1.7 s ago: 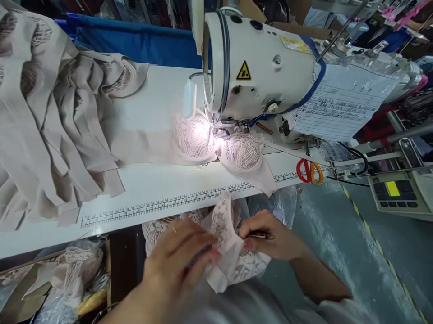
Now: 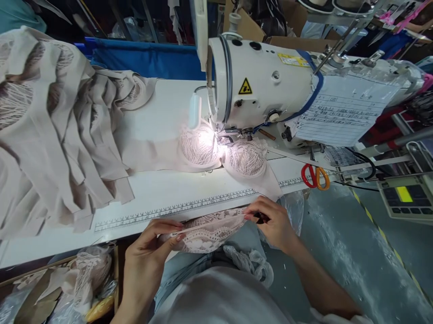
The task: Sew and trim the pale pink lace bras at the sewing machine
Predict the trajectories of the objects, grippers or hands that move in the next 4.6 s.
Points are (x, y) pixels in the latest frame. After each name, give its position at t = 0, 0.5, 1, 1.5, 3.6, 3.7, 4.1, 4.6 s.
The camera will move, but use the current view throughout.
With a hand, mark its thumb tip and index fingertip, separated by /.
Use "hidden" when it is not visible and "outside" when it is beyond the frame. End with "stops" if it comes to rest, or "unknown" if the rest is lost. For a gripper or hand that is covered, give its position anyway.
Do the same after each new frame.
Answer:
black thread snips: (262, 217) (242, 243) (250, 235) (254, 225) hidden hidden (231, 226) (243, 168)
pale pink floral lace bra: (212, 231) (224, 251) (229, 239) (231, 235) hidden hidden hidden hidden
bunch of pale pink lace bras: (174, 238) (174, 238) (174, 238) (174, 238) (178, 238) (175, 238) (201, 234) (202, 230)
left hand: (183, 231)/(178, 235) (225, 252)/(225, 252) (223, 239)/(220, 251) (223, 234)/(217, 251) (238, 264)/(249, 248) (215, 269)/(227, 265) (170, 234)/(175, 234) (210, 186)/(219, 179)
right hand: (247, 215)/(246, 216) (229, 248)/(232, 249) (232, 244)/(234, 235) (237, 229)/(244, 227) unknown

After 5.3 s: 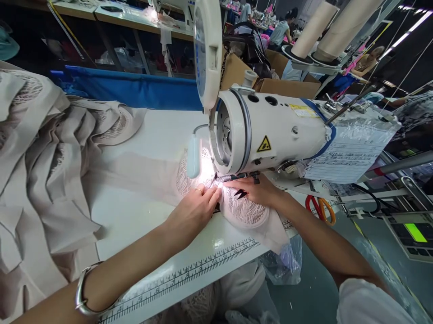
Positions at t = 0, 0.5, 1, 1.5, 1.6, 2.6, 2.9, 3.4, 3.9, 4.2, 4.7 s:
black thread snips: (241, 193) (237, 196) (235, 197) (233, 195) (233, 192) (233, 198) (231, 200) (238, 202) stops
pale pink lace bra: (220, 193) (217, 192) (214, 190) (212, 188) (212, 187) (209, 187) (209, 185) (209, 184) (208, 181) (207, 178) (206, 174)
left hand: (202, 204)/(218, 194) (196, 198)/(215, 189) (197, 192)/(212, 190) (196, 189)/(212, 185) (204, 194)/(215, 187) (203, 193)/(215, 185) (203, 189)/(216, 183) (215, 203)/(222, 199) (208, 199)/(220, 198) (206, 195)/(216, 196) (206, 197)/(219, 194)
right hand: (245, 188)/(227, 184) (243, 190)/(222, 185) (241, 190)/(221, 186) (235, 192)/(224, 189) (235, 191)/(228, 190) (236, 192)/(222, 189) (237, 192)/(221, 189) (237, 191)/(225, 197) (233, 193)/(223, 198) (237, 192)/(220, 194) (238, 191)/(222, 193)

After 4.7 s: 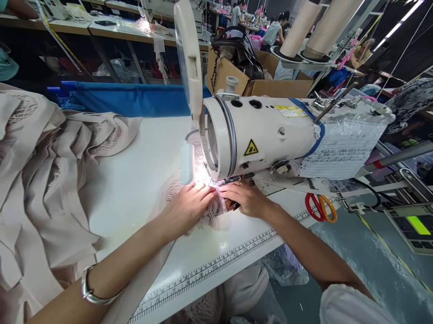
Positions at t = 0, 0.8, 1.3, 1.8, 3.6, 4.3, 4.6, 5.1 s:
black thread snips: (235, 205) (234, 207) (238, 208) (235, 203) hidden (231, 253) (224, 265) (239, 243)
pale pink lace bra: (202, 179) (198, 175) (197, 172) (195, 168) (176, 153) stops
pale pink lace bra: hidden hidden hidden hidden outside (211, 270) (207, 269) (216, 266)
left hand: (204, 202)/(217, 198) (210, 201)/(215, 199) (205, 205)/(220, 200) (201, 196)/(215, 192) (97, 266)/(107, 227) (199, 271)/(191, 295) (208, 269)/(186, 300) (208, 274)/(212, 296)
right hand: (235, 194)/(219, 197) (234, 194)/(221, 199) (229, 199)/(223, 203) (235, 193)/(220, 196) outside (215, 250)/(227, 261) (206, 272)/(227, 272) (217, 243)/(231, 254)

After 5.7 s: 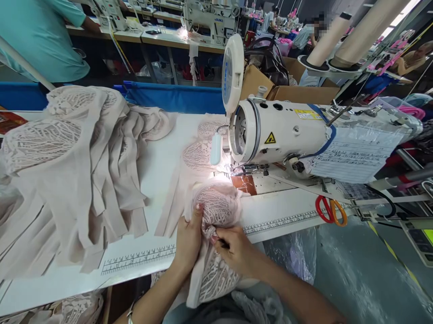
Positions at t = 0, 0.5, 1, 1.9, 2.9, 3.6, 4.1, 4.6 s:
black thread snips: (224, 243) (239, 231) (256, 199) (361, 305) (242, 187) (236, 193) stops
pale pink lace bra: (213, 236) (222, 229) (243, 218) (239, 213) (239, 214) (243, 215) stops
right hand: (214, 241)/(227, 249) (229, 233)/(241, 241) (258, 200)/(261, 207) (337, 292)/(336, 312) (240, 186)/(241, 188) (237, 186)/(233, 182) (241, 188)/(233, 177) (240, 186)/(232, 178)

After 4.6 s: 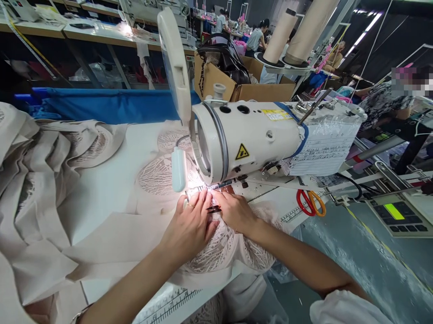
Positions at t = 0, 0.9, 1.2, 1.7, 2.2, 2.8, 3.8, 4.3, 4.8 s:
black thread snips: (214, 209) (212, 202) (227, 211) (232, 212) (225, 208) (226, 204) (240, 211) (232, 205) hidden
pale pink lace bra: (230, 236) (221, 228) (220, 229) (221, 225) (219, 220) (218, 214) (220, 215) (218, 211) (216, 204)
left hand: (215, 216)/(211, 195) (193, 210)/(209, 214) (206, 218)/(207, 210) (212, 219)/(215, 210) (211, 218)/(212, 214) (214, 223)/(212, 201) (213, 219)/(213, 204) (213, 218)/(210, 198) (203, 203)/(204, 196)
right hand: (220, 201)/(210, 192) (217, 195)/(215, 199) (225, 209)/(224, 209) (234, 211)/(220, 199) (231, 207)/(211, 194) (228, 202)/(212, 195) (241, 201)/(221, 201) (235, 196)/(216, 198) unknown

